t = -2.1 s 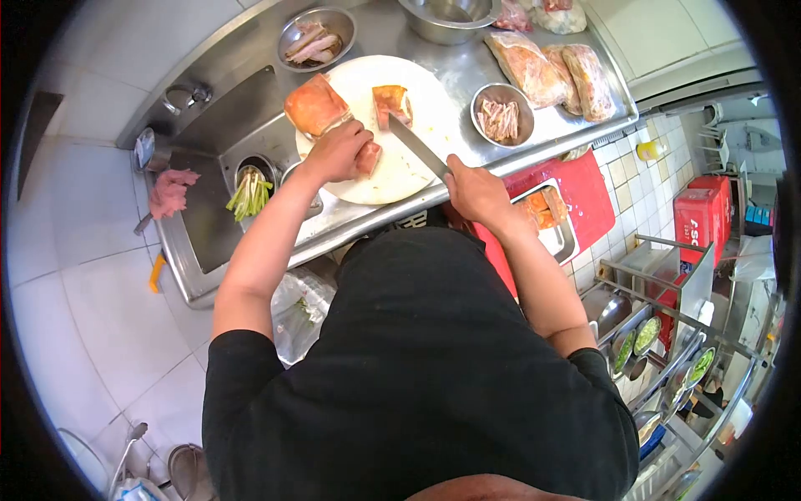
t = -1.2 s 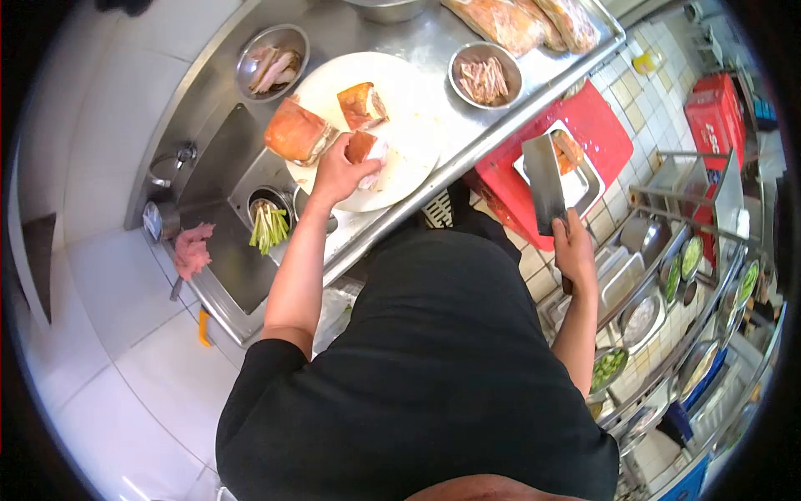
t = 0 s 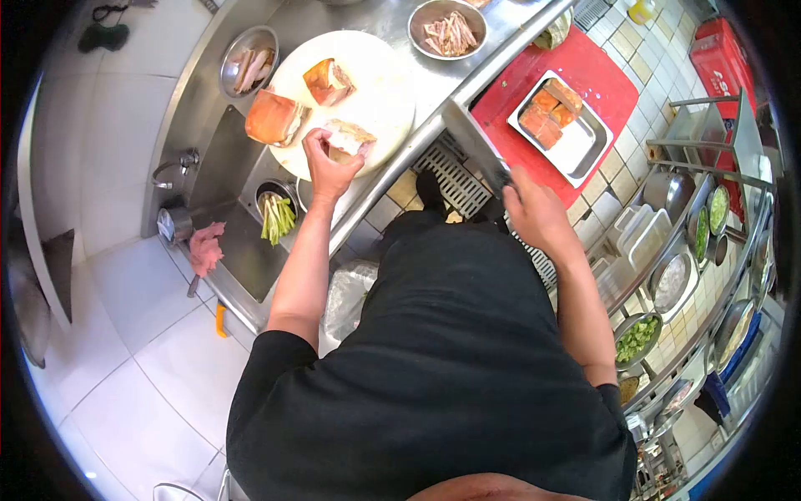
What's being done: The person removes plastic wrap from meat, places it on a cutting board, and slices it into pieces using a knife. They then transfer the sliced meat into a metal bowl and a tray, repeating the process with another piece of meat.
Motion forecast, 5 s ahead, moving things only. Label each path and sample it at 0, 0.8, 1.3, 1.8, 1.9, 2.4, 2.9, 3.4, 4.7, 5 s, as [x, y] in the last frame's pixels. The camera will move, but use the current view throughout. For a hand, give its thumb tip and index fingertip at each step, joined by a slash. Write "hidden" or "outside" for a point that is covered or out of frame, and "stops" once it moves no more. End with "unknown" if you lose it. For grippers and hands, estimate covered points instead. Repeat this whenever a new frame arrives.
steel cleaver: [479, 148] [349, 129] [344, 123] [354, 125] [351, 122] [459, 95] [609, 270] [593, 301] [578, 182] [480, 163]
small pork belly piece: [347, 139] [352, 146] [354, 146] [319, 136] [307, 137] [325, 134] [376, 107] [577, 132] stops
medium pork belly piece: [328, 83] [328, 83] [328, 83] [328, 83] [328, 83] [328, 83] [328, 83] [328, 83] [328, 82] [309, 103]
left hand: [361, 148]/[328, 126] [365, 155]/[336, 121] [363, 155]/[337, 122] [332, 150]/[305, 124] [315, 150]/[295, 119] [340, 136]/[313, 116] [390, 105]/[375, 73] [584, 139]/[582, 116] [339, 74]/[312, 70] [290, 118]/[313, 69]
right hand: [511, 185]/[517, 175] [399, 164]/[394, 155] [389, 159]/[386, 149] [389, 149]/[387, 137] [384, 143]/[385, 132] [478, 135]/[480, 119] [599, 281]/[600, 278] [585, 319]/[584, 320] [589, 216]/[590, 213] [516, 196]/[516, 187]

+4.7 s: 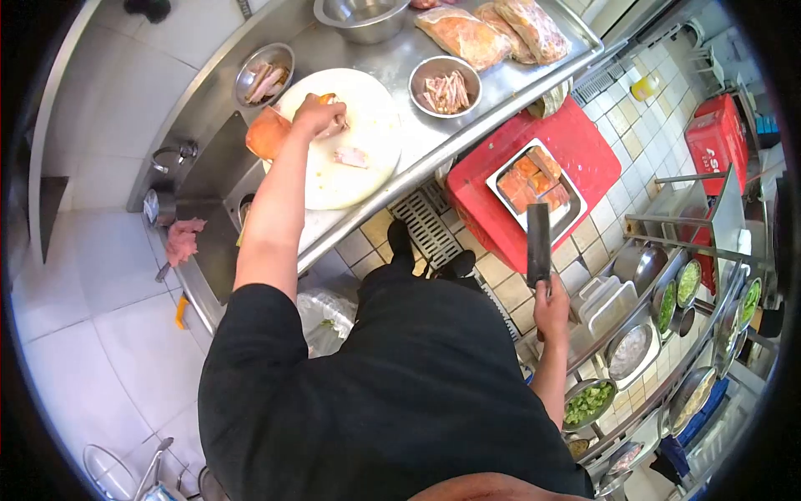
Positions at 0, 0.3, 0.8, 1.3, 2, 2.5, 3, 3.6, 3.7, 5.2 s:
steel cleaver: [538, 247] [446, 217] [367, 149] [346, 153] [338, 158] [337, 147] [337, 146] [351, 151] [348, 146] [543, 366]
medium pork belly piece: [329, 115] [306, 132] [323, 164] [338, 166] [340, 167] [341, 166] [340, 165] [280, 163] [275, 166] [539, 219]
thin pork slice: [352, 157] [352, 157] [374, 133] [365, 138] stops
left hand: [340, 110]/[318, 100] [287, 142]/[317, 101] [320, 167]/[320, 136] [342, 179]/[335, 142] [344, 181]/[333, 147] [345, 178]/[334, 144] [345, 178]/[336, 144] [262, 166]/[284, 142] [242, 166]/[277, 143] [534, 217]/[550, 212]
right hand: [544, 279]/[546, 276] [473, 251]/[475, 243] [391, 182]/[396, 174] [368, 197]/[374, 183] [366, 202]/[369, 198] [361, 191]/[364, 184] [360, 187]/[362, 177] [365, 173]/[367, 154] [360, 167]/[360, 146] [532, 380]/[532, 383]

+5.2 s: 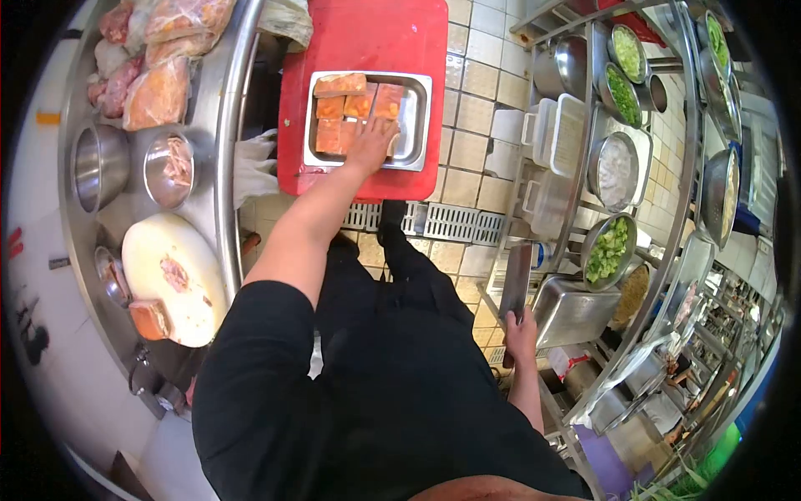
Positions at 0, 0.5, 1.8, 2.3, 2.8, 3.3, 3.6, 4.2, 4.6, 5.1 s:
steel cleaver: [514, 283] [468, 192] [192, 324] [182, 362] [181, 264] [187, 290] [163, 291] [161, 314] [170, 297] [160, 313]
thin pork slice: [175, 272] [175, 272] [175, 272] [175, 272] [175, 272] [170, 267] [158, 254] stops
thin browned pork slice: hidden hidden [164, 278] [164, 278] [164, 278] [159, 303] [174, 321] [183, 306] stops
left hand: [381, 144]/[392, 122] [177, 270]/[167, 263] [186, 351]/[174, 340] [208, 405]/[201, 403] [174, 350]/[168, 343] [166, 299]/[162, 303] [187, 319]/[171, 308] [188, 308]/[181, 299] stops
right hand: [510, 309]/[515, 308] [482, 227]/[484, 219] [219, 337]/[213, 325] [196, 364]/[191, 354] [206, 286]/[204, 271] [209, 298]/[207, 283] [180, 294]/[177, 280] [181, 317]/[178, 309] [192, 301]/[189, 292] [172, 313]/[168, 302]

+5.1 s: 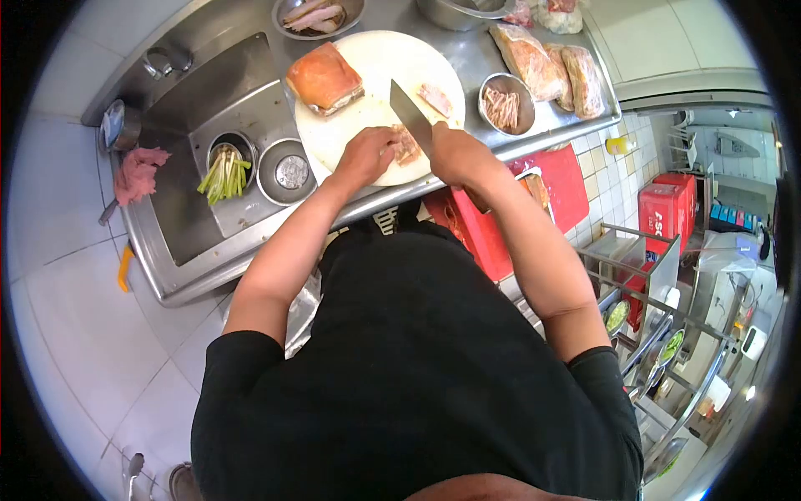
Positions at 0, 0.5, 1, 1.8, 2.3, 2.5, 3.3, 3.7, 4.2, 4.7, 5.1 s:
steel cleaver: [412, 120] [414, 138] [410, 133] [405, 126] [404, 132] [406, 143] [402, 137] [444, 154] [460, 146] [556, 135] [523, 131]
left hand: [394, 147]/[396, 134] [390, 144]/[389, 138] [392, 145]/[388, 141] [390, 144]/[390, 139] [390, 145]/[388, 138] [389, 145]/[388, 139] [385, 144]/[386, 140] [412, 138]/[402, 116] [442, 103]/[440, 89] [489, 71]/[494, 64] [434, 106]/[446, 90]
right hand: [443, 149]/[444, 138] [442, 182]/[446, 169] [437, 172]/[441, 160] [434, 157]/[437, 146] [430, 173]/[433, 161] [432, 178]/[435, 165] [429, 172]/[434, 165] [458, 178]/[460, 166] [468, 173]/[465, 170] [558, 160]/[557, 161] [531, 159]/[532, 161]

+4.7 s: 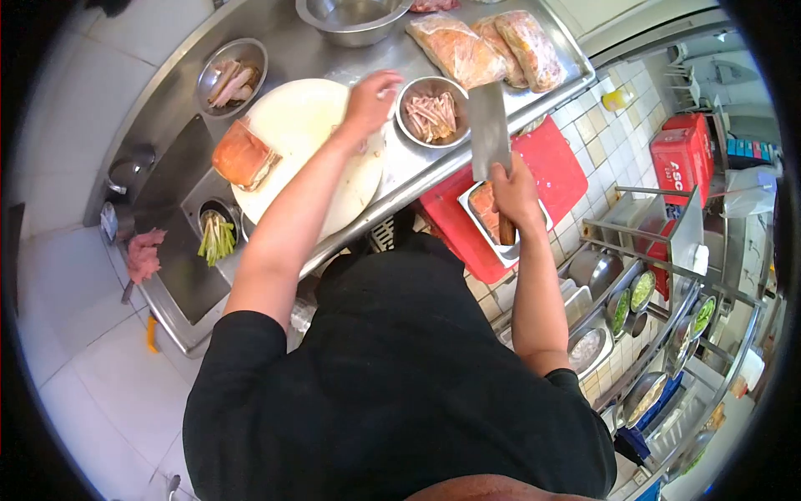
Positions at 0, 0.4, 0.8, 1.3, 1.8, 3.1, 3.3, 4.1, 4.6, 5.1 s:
steel cleaver: [489, 133] [446, 141] [407, 156] [403, 171] [358, 193] [324, 191] [303, 195] [314, 199] [312, 194] [301, 192]
thin pork slice: [350, 139] [353, 138] [348, 111] [329, 120] [313, 193] [320, 196] [320, 195] [316, 199] stops
left hand: [394, 86]/[399, 76] [345, 147]/[352, 125] [336, 124]/[340, 115] [325, 134]/[321, 130] [297, 215]/[292, 204] [308, 199]/[310, 192] stops
right hand: [497, 162]/[499, 162] [462, 172]/[466, 171] [431, 181]/[434, 177] [424, 197]/[432, 191] [387, 212]/[394, 202] [357, 225]/[359, 210] [335, 223]/[340, 207] [348, 231]/[350, 214] [343, 223]/[347, 209] [337, 217]/[337, 201]

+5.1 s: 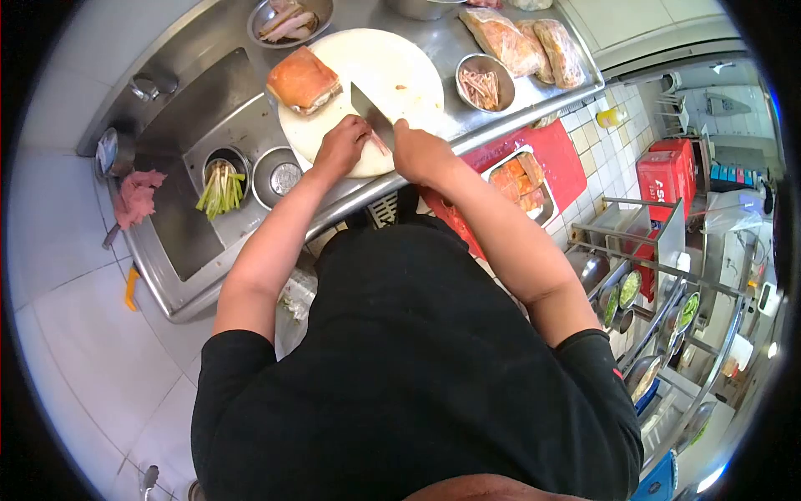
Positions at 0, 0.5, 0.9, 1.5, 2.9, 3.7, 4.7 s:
steel cleaver: [373, 118] [385, 138] [380, 129] [411, 143] [468, 114] [435, 113] [436, 115]
large pork belly block: [303, 81] [303, 81] [303, 81] [303, 81] [328, 105] [367, 122] [349, 82]
left hand: [367, 133]/[369, 128] [365, 133]/[367, 129] [366, 133]/[366, 129] [395, 114]/[383, 98] [305, 104]/[286, 112] [349, 110]/[299, 96] [343, 80]/[341, 61]
right hand: [407, 147]/[407, 134] [411, 171]/[418, 163] [412, 159]/[413, 152] [421, 165]/[422, 161] [496, 135]/[490, 127] [462, 134]/[463, 128] [462, 138]/[465, 133]

